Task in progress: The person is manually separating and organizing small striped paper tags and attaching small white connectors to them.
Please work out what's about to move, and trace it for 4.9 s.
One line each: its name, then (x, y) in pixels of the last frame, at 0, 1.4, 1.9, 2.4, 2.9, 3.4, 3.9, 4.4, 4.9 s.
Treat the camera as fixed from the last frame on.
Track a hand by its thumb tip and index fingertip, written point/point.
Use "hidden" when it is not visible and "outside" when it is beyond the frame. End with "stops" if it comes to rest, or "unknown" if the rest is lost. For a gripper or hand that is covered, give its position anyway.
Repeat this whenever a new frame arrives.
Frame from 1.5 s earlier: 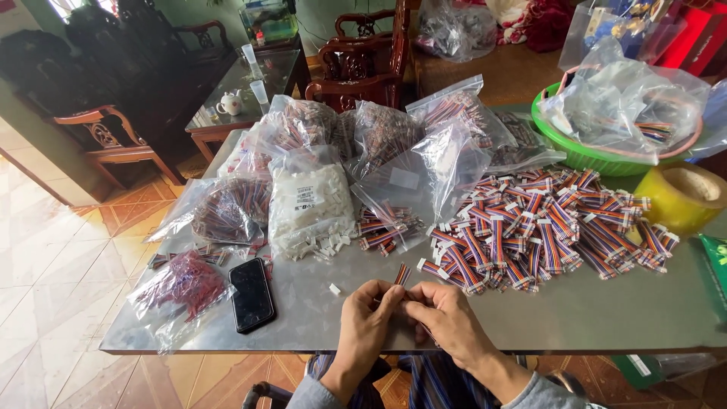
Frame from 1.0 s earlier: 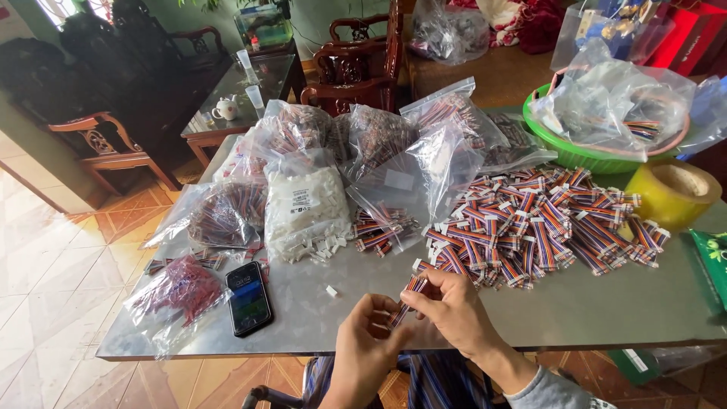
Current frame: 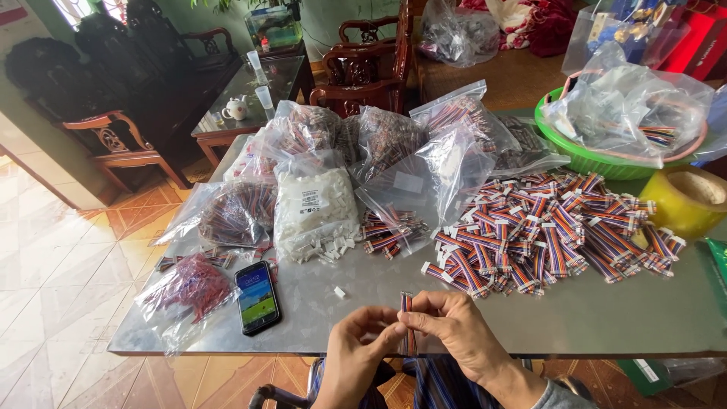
striped ribbon cable: (408, 322) (414, 308) (414, 305) (416, 306) (422, 312) (425, 311) (425, 311) (423, 308) (410, 315)
small white connector: (340, 292) hidden (389, 296) (395, 301) (401, 307) stops
left hand: (406, 324)/(402, 323) (345, 291)/(341, 290) (384, 295)/(392, 285) (390, 297)/(401, 290) (397, 306)/(404, 297) (397, 310)/(404, 302) (399, 309)/(406, 302) (396, 308)/(405, 299) (394, 299)/(398, 313)
right hand: (400, 317)/(406, 326) (407, 306)/(409, 315) (407, 305)/(403, 313) (410, 305)/(409, 314) (414, 308)/(413, 322) (412, 311)/(411, 318) (410, 317)/(414, 322) (407, 313)/(407, 320) (400, 311)/(398, 321)

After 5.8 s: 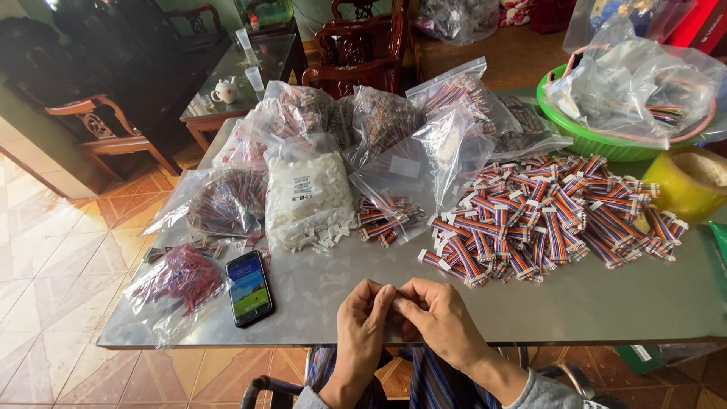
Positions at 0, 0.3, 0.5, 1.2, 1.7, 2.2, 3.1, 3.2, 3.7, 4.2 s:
striped ribbon cable: (404, 307) (410, 294) (452, 256) (464, 257) (454, 265) stops
small white connector: (418, 264) (425, 254) (430, 248) (444, 250) (432, 259) stops
striped ribbon cable: hidden hidden hidden hidden (359, 229) (400, 271) (400, 316) (401, 317) (410, 326) (394, 298)
left hand: (391, 287)/(391, 306) (397, 280)/(395, 295) (373, 248)/(370, 223) (358, 261)/(371, 261) (351, 250)/(355, 246) (402, 298)/(387, 265) (401, 297)/(398, 302) (403, 297)/(398, 303) (407, 300)/(404, 307) (390, 282)/(385, 296)
right hand: (391, 299)/(393, 314) (399, 293)/(402, 304) (435, 256)/(442, 262) (439, 261)/(453, 249) (432, 263)/(441, 254) (396, 298)/(392, 293) (390, 306)/(401, 318) (393, 309)/(395, 317) (394, 313)/(403, 324) (394, 295)/(389, 303)

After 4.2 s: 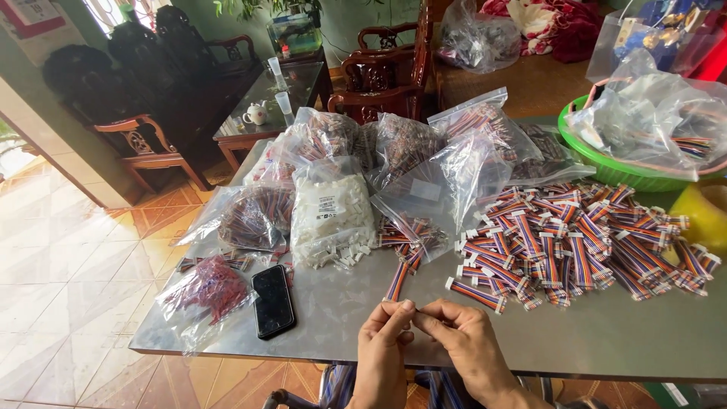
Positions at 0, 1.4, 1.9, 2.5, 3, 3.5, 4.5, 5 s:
striped ribbon cable: (413, 319) (432, 312) (431, 316) (430, 315) (431, 316) (434, 323) stops
left hand: (410, 303)/(405, 316) (403, 318)/(406, 314) (406, 311)/(413, 299) (401, 304)/(412, 295) (403, 304)/(415, 297) (407, 313)/(419, 304) (408, 322)/(419, 315) (411, 321)/(420, 312)
right hand: (414, 316)/(409, 324) (425, 315)/(421, 322) (424, 317)/(419, 326) (424, 318)/(418, 324) (424, 319)/(420, 326) (427, 320)/(429, 337) (421, 325)/(424, 335) (416, 330)/(418, 334)

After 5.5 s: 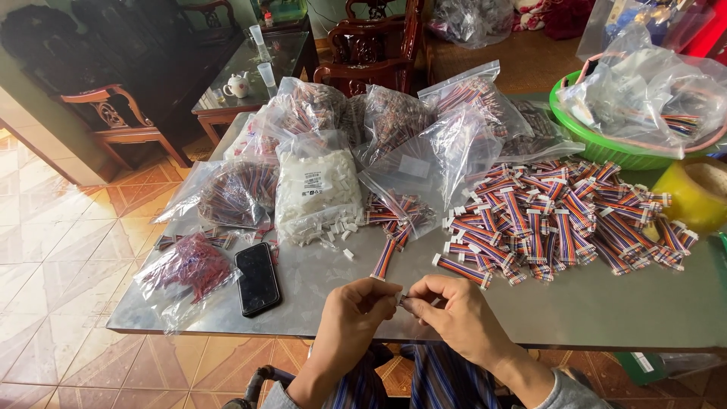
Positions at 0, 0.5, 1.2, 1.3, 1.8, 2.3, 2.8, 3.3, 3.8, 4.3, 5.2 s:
striped ribbon cable: (418, 303) (407, 307) (408, 304) (408, 306) (456, 271) (455, 272) (463, 267) stops
small white connector: (399, 298) hidden hidden hidden (436, 261) stops
striped ribbon cable: (385, 257) (385, 257) (385, 257) (385, 257) (385, 257) (390, 251) (417, 283) (410, 313) (410, 298) (421, 289) (424, 287)
small white connector: (349, 254) (349, 254) (349, 254) (349, 254) (349, 254) (349, 254) (349, 254) (349, 254) (349, 254) (349, 254) (396, 281)
left hand: (394, 301)/(404, 294) (396, 293)/(400, 306) (395, 286)/(397, 302) (393, 288)/(394, 306) (389, 284)/(375, 257) (385, 273)/(384, 276) (410, 307)/(408, 312) (408, 290)/(406, 293) (397, 280)/(394, 290) (353, 256)/(354, 241) (392, 280)/(398, 273)
right hand: (404, 302)/(408, 311) (399, 300)/(399, 311) (396, 297)/(398, 311) (396, 300)/(399, 313) (436, 276)/(445, 264) (418, 274)/(427, 264) (408, 284)/(414, 287) (396, 306)/(394, 308) (396, 296)/(395, 303) (411, 286)/(408, 295) (413, 288)/(409, 295)

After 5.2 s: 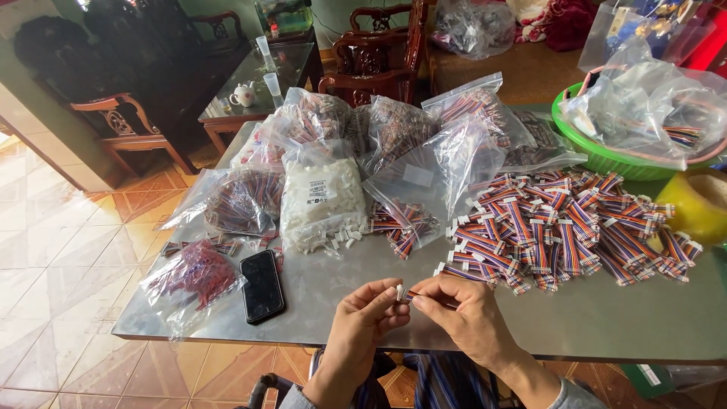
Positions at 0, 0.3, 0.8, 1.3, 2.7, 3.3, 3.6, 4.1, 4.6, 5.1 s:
striped ribbon cable: (427, 299) (426, 301) (428, 303) (428, 306) (425, 308) (414, 309) (414, 313) (410, 312) (456, 276) (465, 272)
small white connector: (399, 292) (401, 294) (406, 300) (405, 304) (405, 303) (402, 302) (411, 293) (424, 280) (436, 269) (443, 265)
left hand: (395, 290)/(401, 283) (398, 292)/(404, 286) (400, 296)/(409, 291) (401, 304)/(407, 297) (402, 303)/(410, 296) (398, 293)/(403, 307) (401, 297)/(406, 310) (396, 290)/(396, 311) (415, 261)/(399, 249) (383, 262)/(387, 256)
right hand: (416, 299)/(412, 306) (417, 301)/(414, 311) (419, 303)/(426, 320) (418, 309)/(416, 315) (412, 314)/(420, 323) (406, 303)/(405, 312) (404, 305)/(404, 315) (401, 309)/(404, 321) (437, 279)/(447, 272) (447, 280)/(458, 264)

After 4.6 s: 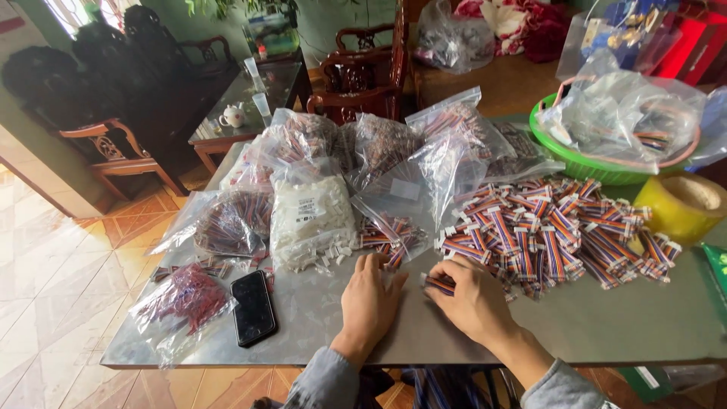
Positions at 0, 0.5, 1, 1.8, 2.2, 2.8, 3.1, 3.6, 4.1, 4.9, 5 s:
striped ribbon cable: hidden (380, 266) (395, 293) (397, 330) (399, 332) (399, 319) (413, 311) (412, 310) (411, 311) stops
left hand: (404, 273)/(387, 262) (371, 276)/(375, 270) (397, 316)/(381, 292) (393, 310)/(393, 311) (395, 311)/(390, 316) (388, 302)/(386, 314) (368, 282)/(352, 274) (349, 276)/(346, 276) (377, 303)/(388, 295) (385, 305)/(392, 302) (386, 307)/(394, 303)
right hand: (426, 289)/(435, 282) (436, 290)/(446, 274) (388, 317)/(388, 316) (387, 324)/(389, 331) (388, 322)/(400, 337) (387, 316)/(383, 317) (405, 307)/(405, 314) (403, 308)/(406, 317) (404, 312)/(401, 320) (400, 317)/(401, 328) (403, 317)/(408, 331)

